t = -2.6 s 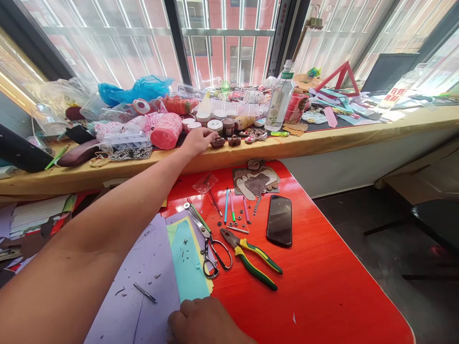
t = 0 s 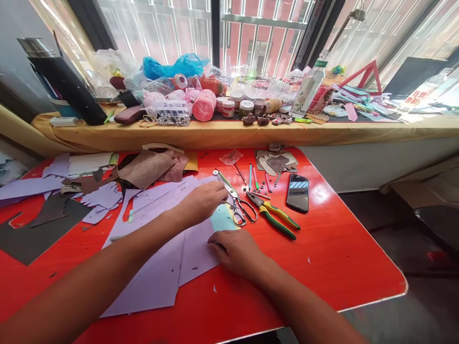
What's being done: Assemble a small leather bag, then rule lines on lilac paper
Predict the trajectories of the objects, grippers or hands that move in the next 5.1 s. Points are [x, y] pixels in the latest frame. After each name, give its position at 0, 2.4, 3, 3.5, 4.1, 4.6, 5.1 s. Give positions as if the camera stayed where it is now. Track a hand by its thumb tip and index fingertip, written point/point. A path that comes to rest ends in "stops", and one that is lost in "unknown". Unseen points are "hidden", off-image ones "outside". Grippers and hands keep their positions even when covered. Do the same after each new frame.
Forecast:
left hand: [222, 199]/[222, 204] [295, 189]/[289, 194] [285, 181]/[285, 178] [209, 202]/[213, 188] [181, 224]/[189, 213] [178, 218]/[181, 219] [177, 217]/[180, 219]

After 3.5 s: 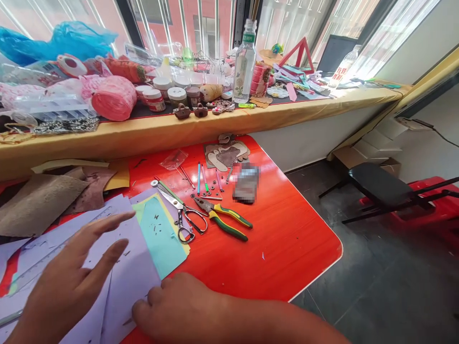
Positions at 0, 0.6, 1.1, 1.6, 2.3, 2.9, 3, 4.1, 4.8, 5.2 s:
grey metal rod tool: [10, 318] [10, 318] [10, 318] [10, 318] [10, 318] hidden hidden [69, 266] [181, 205] hidden
left hand: [123, 239]/[130, 216] [92, 277]/[99, 260] [85, 270]/[92, 269] [88, 266]/[96, 265] [84, 268]/[98, 261] [10, 276]/[32, 279] [1, 278]/[24, 281] [28, 285]/[41, 285] [165, 212]/[177, 210] [90, 294]/[89, 255]
right hand: [151, 319]/[149, 316] [102, 332]/[104, 326] [116, 276]/[119, 268] [118, 270]/[119, 264] [121, 262]/[121, 262] [134, 239]/[139, 242] [133, 239]/[140, 240] [122, 261]/[126, 263] [121, 276]/[113, 280] [129, 251]/[132, 253]

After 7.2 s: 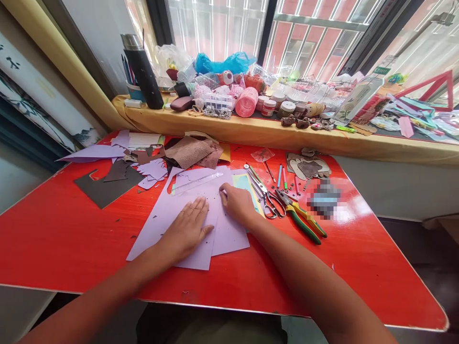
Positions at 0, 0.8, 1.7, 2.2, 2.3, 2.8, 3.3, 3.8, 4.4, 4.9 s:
lilac paper sheet with cut-out edge: [183, 218] [185, 222] [201, 221] [204, 228] [205, 228] [196, 221] [190, 220] [193, 217] [188, 218] [187, 220]
left hand: [211, 223]/[209, 204] outside [226, 282]/[219, 240] [228, 315]/[230, 273] [223, 310]/[228, 271] [195, 275]/[211, 258] [175, 259]/[196, 251] [170, 233]/[182, 216] unknown
right hand: [222, 192]/[221, 190] [223, 192]/[221, 191] [222, 193]/[221, 192] [222, 192]/[221, 192] [222, 192]/[221, 192] [219, 198]/[221, 205] [216, 200]/[231, 206] [217, 199]/[229, 207] stops

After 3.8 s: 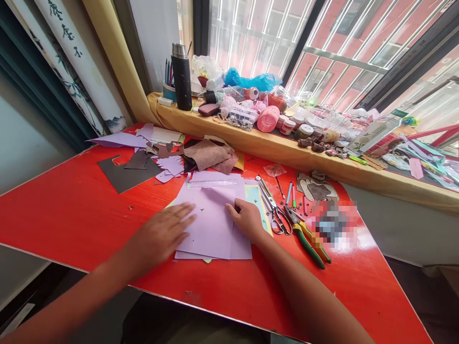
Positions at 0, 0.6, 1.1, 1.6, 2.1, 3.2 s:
clear plastic ruler: [212, 183] [212, 183] [211, 183] [211, 183] [194, 120] hidden
lilac paper sheet with cut-out edge: [205, 218] [198, 218] [198, 220] [197, 220] [197, 217] [330, 215]
right hand: [227, 205]/[238, 214] [227, 206]/[235, 215] [227, 206]/[235, 215] [227, 206]/[237, 215] [215, 201]/[226, 211] [344, 197]/[345, 223]

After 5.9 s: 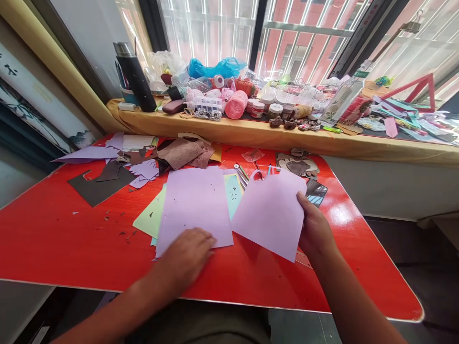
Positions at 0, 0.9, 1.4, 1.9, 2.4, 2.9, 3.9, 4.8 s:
clear plastic ruler: [304, 260] [304, 260] [304, 260] [304, 260] [304, 260] [304, 260] [304, 260] [275, 246]
lilac paper sheet with cut-out edge: [273, 212] [219, 202] [194, 204] [188, 226] [192, 231] [191, 230] [189, 231] [193, 223]
left hand: [206, 247]/[217, 240] [163, 202]/[161, 206] [153, 198]/[158, 200] [138, 193]/[146, 190] [177, 217]/[170, 214] [177, 205]/[178, 200] [195, 189]/[191, 191] [189, 181]/[189, 177]
right hand: [296, 193]/[295, 203] [252, 154]/[243, 171] [232, 196]/[240, 213] [222, 212]/[228, 229] [219, 218]/[225, 235] [217, 222]/[223, 242] [221, 211]/[228, 221] [277, 250]/[275, 240]

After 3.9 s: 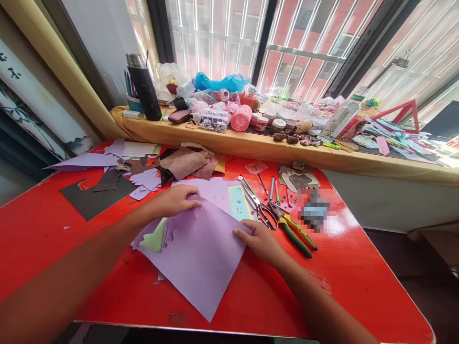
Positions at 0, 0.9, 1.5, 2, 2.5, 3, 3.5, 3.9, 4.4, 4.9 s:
clear plastic ruler: [307, 274] [282, 263] [281, 262] [275, 262] [269, 262] [221, 240] [218, 230] stops
lilac paper sheet with cut-out edge: [199, 251] [199, 240] stops
dark red pencil: [263, 183] [263, 183] [263, 183] [263, 183] [263, 183] [263, 183] [262, 182] [268, 185] [221, 217] [224, 218]
left hand: [203, 203]/[197, 205] [195, 194]/[194, 189] [244, 249]/[249, 246] [263, 258]/[265, 253] [262, 266]/[268, 261] [214, 233]/[213, 236] [203, 212]/[203, 216] [204, 212]/[205, 215] [207, 209]/[216, 193] [214, 218]/[219, 218]
right hand: [232, 228]/[237, 239] [288, 270]/[284, 257] [285, 265]/[283, 260] [284, 263]/[282, 262] [286, 236]/[285, 237] [278, 205]/[277, 210] [266, 191]/[269, 192] [272, 194]/[274, 198] [238, 235]/[242, 236] [231, 217]/[231, 219]

